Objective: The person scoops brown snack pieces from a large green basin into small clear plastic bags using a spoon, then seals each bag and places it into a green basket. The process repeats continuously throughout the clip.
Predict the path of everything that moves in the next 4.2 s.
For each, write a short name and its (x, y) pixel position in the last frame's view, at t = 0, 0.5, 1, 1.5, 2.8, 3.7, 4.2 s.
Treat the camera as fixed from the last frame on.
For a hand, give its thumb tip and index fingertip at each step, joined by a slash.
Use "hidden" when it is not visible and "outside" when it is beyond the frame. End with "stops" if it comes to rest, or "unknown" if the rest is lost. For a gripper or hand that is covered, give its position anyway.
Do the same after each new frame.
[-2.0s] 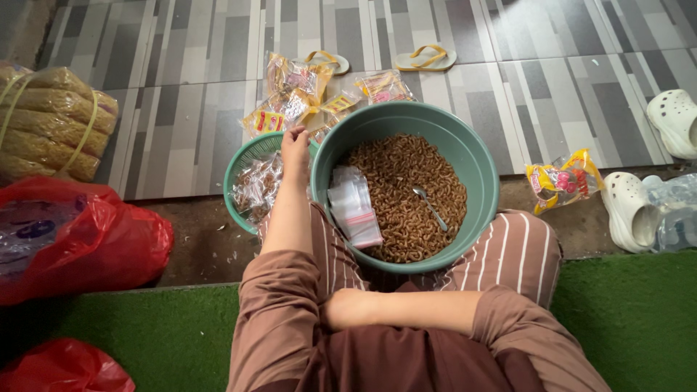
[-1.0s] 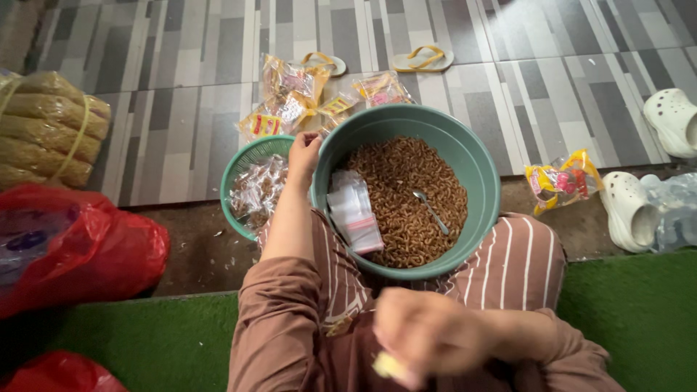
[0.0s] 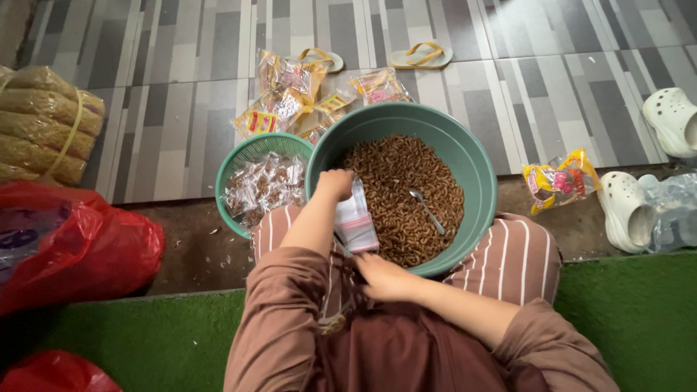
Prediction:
small clear zip bag: hidden hidden (382, 181) (389, 165) (408, 165) (414, 169) (393, 162)
left hand: (347, 188)/(349, 179) (367, 213)/(365, 213) (369, 179)/(368, 177) (385, 167)/(384, 150) (404, 182)/(407, 182) (416, 191)/(417, 175) (401, 170)/(392, 161)
right hand: (355, 290)/(347, 261) (367, 309)/(345, 286) (398, 222)/(388, 199) (396, 179)/(396, 173) (410, 188)/(415, 187) (420, 185)/(415, 169) (419, 186)/(422, 185)

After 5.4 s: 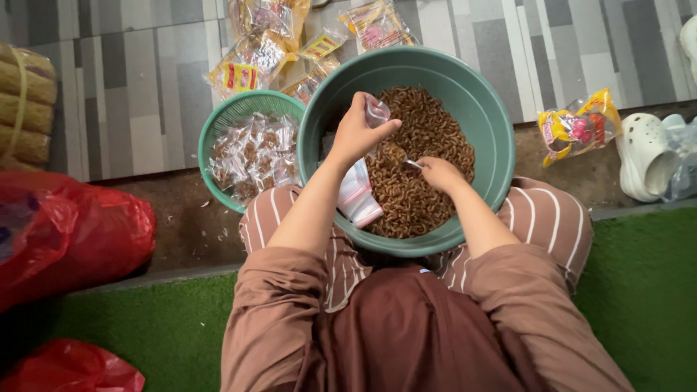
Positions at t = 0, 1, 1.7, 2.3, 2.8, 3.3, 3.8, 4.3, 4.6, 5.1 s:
metal spoon: (408, 161) (437, 154) (451, 118) hidden hidden hidden hidden hidden hidden hidden
small clear zip bag: (376, 112) (398, 142) (390, 124) (364, 125) (389, 120) (424, 133) (425, 133) (421, 138) (419, 141) (415, 150)
left hand: (397, 125)/(374, 107) (403, 158)/(397, 129) (408, 135)/(397, 119) (340, 100)/(378, 64) (410, 137)/(385, 77) (423, 164)/(432, 141) (420, 138)/(427, 146) (408, 126)/(408, 129) (413, 129)/(412, 130) (417, 141)/(415, 141)
right hand: (424, 170)/(416, 166) (465, 156)/(453, 147) (474, 136)/(468, 127) (444, 176)/(449, 180) (423, 127)/(439, 95) (444, 121)/(441, 121) (443, 124)/(438, 123) (437, 129)/(444, 118) (433, 133)/(436, 118) (424, 141)/(427, 130)

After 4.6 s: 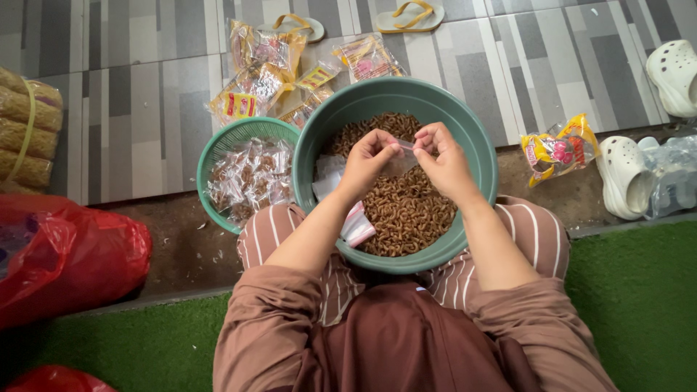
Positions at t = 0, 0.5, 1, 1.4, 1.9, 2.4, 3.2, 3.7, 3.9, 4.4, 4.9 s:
small clear zip bag: (401, 157) (398, 165) (380, 143) hidden hidden hidden hidden hidden hidden hidden hidden
small clear zip bag: hidden hidden hidden hidden (353, 214) (386, 173) (379, 146) (380, 144) (381, 143) (400, 152) (403, 148)
left hand: (395, 146)/(394, 147) (400, 157)/(398, 157) (370, 126)/(370, 128) (243, 114)/(239, 113) (275, 111)/(267, 108) (375, 167)/(376, 166) (378, 153)/(377, 155) (395, 160)/(387, 159) (398, 158)/(391, 158) (397, 160)/(391, 163) (398, 179)/(404, 149)
right hand: (414, 149)/(415, 135) (406, 157)/(407, 146) (404, 155)/(414, 135) (368, 208)/(369, 199) (365, 209)/(365, 207) (391, 161)/(385, 157) (407, 151)/(415, 131) (394, 165)/(394, 161) (400, 157)/(399, 157) (414, 146)/(416, 143) (403, 162)/(404, 141)

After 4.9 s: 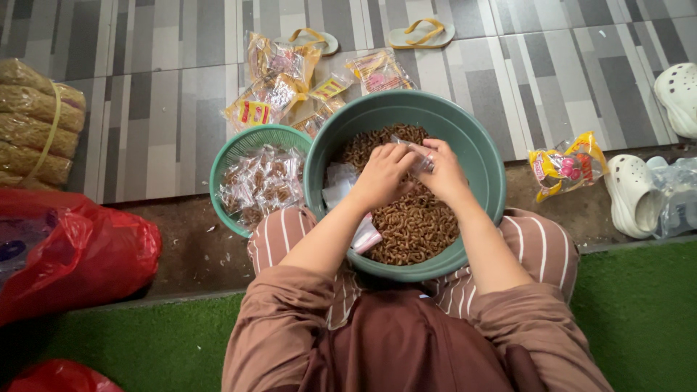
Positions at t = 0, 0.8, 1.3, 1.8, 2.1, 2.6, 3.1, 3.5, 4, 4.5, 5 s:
metal spoon: hidden hidden (426, 190) (411, 183) (407, 187) (401, 183) (404, 175) (405, 175) (416, 168) (416, 175) (433, 146)
small clear zip bag: (415, 156) (394, 149) (392, 149) (392, 149) (392, 149) (389, 149) (373, 137) (370, 133) (374, 167) (399, 175) (400, 155)
left hand: (409, 185)/(416, 156) (402, 162)/(392, 144) (401, 162)/(394, 146) (401, 163)/(392, 147) (401, 163)/(395, 147) (399, 162)/(392, 146) (384, 146)/(375, 134) (381, 143)/(372, 132) (375, 181)/(367, 162) (402, 193)/(399, 171) (408, 169)/(403, 156)
right hand: (414, 169)/(416, 149) (432, 199)/(438, 192) (442, 193)/(442, 197) (429, 189)/(424, 186) (420, 197)/(414, 191) (412, 189)/(406, 184) (417, 184)/(412, 177) (419, 183)/(414, 177) (439, 176)/(430, 169) (437, 184)/(427, 177) (462, 160)/(453, 153)

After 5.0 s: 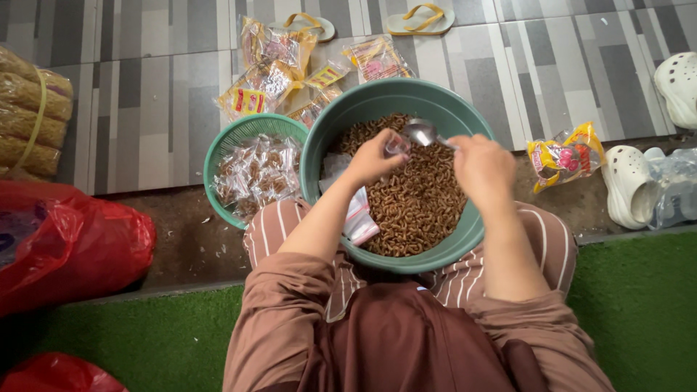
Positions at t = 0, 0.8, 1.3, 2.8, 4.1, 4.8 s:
metal spoon: (430, 136) hidden hidden hidden hidden (428, 183)
small clear zip bag: (396, 146) (362, 142) (380, 148) (405, 160) hidden hidden
left hand: (404, 160)/(399, 146) (345, 110)/(381, 111) (379, 128)/(380, 117) (406, 149)/(402, 150) (244, 108)/(240, 100) (342, 162)/(341, 152)
right hand: (459, 151)/(451, 143) (438, 190)/(441, 193) (399, 156)/(403, 136) (413, 152)/(417, 150) (437, 202)/(440, 194) (447, 185)/(439, 180)

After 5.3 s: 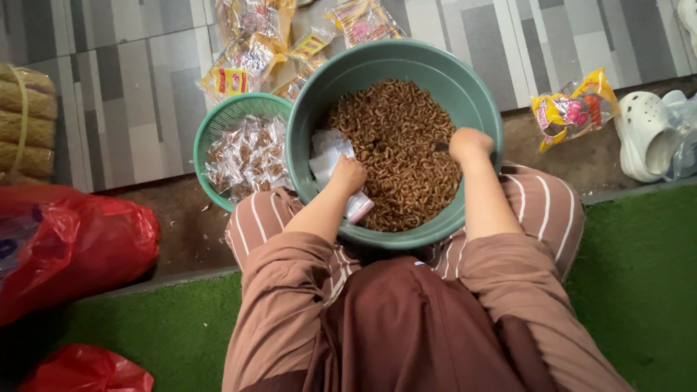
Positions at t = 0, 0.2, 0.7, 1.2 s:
right hand: (461, 148)/(462, 146) (451, 154)/(452, 153) (343, 269)/(331, 265) (316, 313)/(305, 304)

